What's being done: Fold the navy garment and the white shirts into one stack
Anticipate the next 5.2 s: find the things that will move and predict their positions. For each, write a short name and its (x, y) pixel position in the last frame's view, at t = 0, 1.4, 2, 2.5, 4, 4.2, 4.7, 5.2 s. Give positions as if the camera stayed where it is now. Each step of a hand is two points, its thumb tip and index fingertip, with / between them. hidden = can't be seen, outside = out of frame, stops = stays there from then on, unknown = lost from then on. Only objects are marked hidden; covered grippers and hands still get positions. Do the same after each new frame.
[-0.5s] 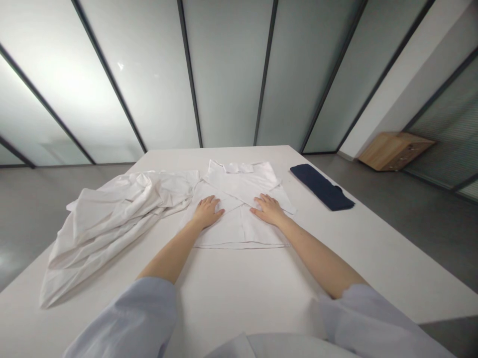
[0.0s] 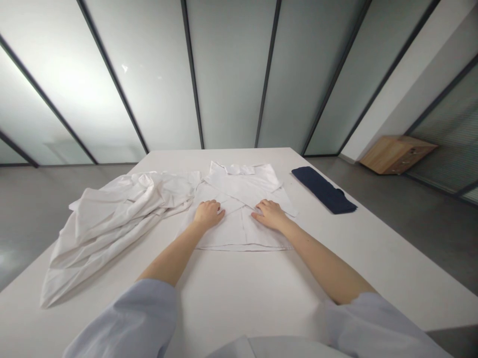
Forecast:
left hand: (224, 210)/(219, 213) (233, 223)/(236, 218) (240, 235)/(242, 221) (243, 236)/(245, 224) (195, 203)/(204, 201) (193, 189)/(202, 185) (214, 184)/(213, 175) (232, 210)/(224, 195)
right hand: (252, 214)/(256, 210) (251, 230)/(245, 223) (248, 225)/(250, 226) (245, 228)/(248, 225) (303, 205)/(293, 203) (304, 188)/(298, 186) (266, 182)/(267, 175) (248, 208)/(252, 199)

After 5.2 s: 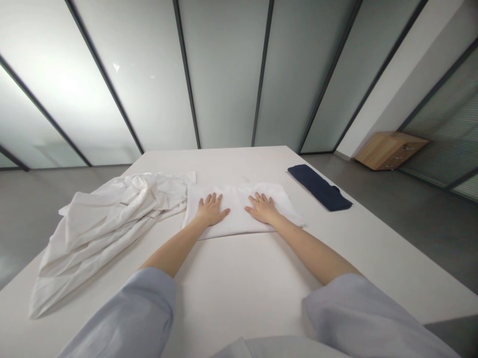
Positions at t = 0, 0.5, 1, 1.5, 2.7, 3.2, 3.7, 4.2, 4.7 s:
white shirt: (239, 210) (234, 206) (230, 199) (233, 206) (235, 212) (234, 214) (231, 213) (229, 210) (228, 193)
left hand: (229, 210)/(221, 195) (235, 236)/(236, 214) (247, 217)/(235, 202) (235, 215)/(237, 208) (217, 205)/(216, 197) (215, 198)/(210, 186) (213, 204)/(214, 194) (210, 195)/(211, 192) (208, 166)/(207, 165)
right hand: (245, 208)/(249, 198) (246, 196)/(253, 183) (239, 199)/(242, 192) (244, 202)/(244, 195) (255, 198)/(256, 195) (257, 195)/(256, 187) (256, 201)/(250, 191) (257, 192)/(253, 189) (260, 163)/(259, 162)

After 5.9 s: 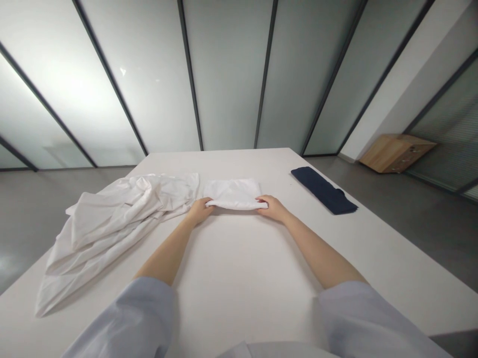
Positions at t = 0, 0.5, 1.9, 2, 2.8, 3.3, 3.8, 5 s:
white shirt: (234, 195) (235, 195) (235, 201) (234, 202) (235, 205) (234, 206) (232, 207) (319, 178)
left hand: (214, 206)/(216, 204) (210, 211)/(212, 197) (207, 197)/(206, 197) (206, 199)/(204, 194) (229, 218)/(222, 199) (211, 207)/(206, 193) (209, 203)/(204, 190) (211, 202)/(208, 195)
right hand: (258, 210)/(254, 201) (262, 201)/(258, 202) (260, 198)/(262, 201) (260, 199)/(262, 200) (247, 206)/(247, 201) (245, 199)/(247, 197) (234, 205)/(237, 201) (326, 177)/(331, 176)

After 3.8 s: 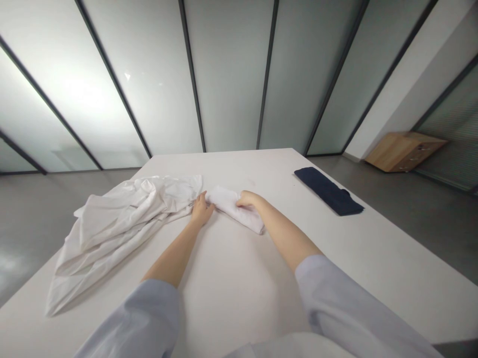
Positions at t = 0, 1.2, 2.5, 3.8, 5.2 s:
white shirt: (235, 209) (323, 179) (324, 181) (329, 184) (329, 184)
white shirt: (142, 204) (142, 204) (142, 204) (142, 204) (155, 195)
right hand: (237, 206)/(240, 202) (330, 178)/(335, 176) (321, 182)/(332, 178) (256, 209)/(254, 203) (256, 208)/(254, 204)

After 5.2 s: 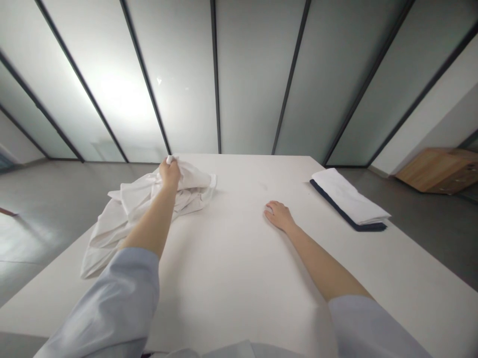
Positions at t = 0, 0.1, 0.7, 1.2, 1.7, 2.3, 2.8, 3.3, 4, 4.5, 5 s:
white shirt: (174, 187) (176, 186) (216, 196) (217, 195) (221, 196) (227, 198) (233, 207) (238, 213) (240, 204) (247, 209) (248, 218)
right hand: (266, 212)/(264, 207) (266, 212)/(264, 207) (273, 203)/(275, 193) (263, 213)/(263, 211) (288, 199)/(287, 201) (262, 211)/(260, 199) (280, 207)/(277, 201) (247, 223)/(239, 215) (269, 207)/(263, 204) (263, 214)/(264, 205) (274, 209)/(272, 204)

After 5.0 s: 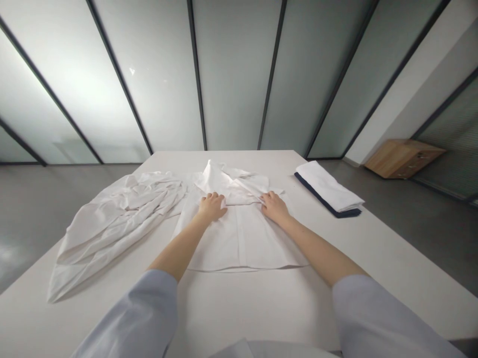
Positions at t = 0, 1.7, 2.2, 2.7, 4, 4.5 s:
white shirt: (239, 215) (237, 214) (243, 219) (242, 222) (243, 235) (243, 243)
left hand: (226, 206)/(224, 198) (215, 197)/(217, 195) (219, 210)/(224, 201) (223, 205)/(222, 203) (230, 209)/(225, 198) (217, 197)/(216, 187)
right hand: (264, 203)/(261, 198) (252, 193)/(248, 194) unknown

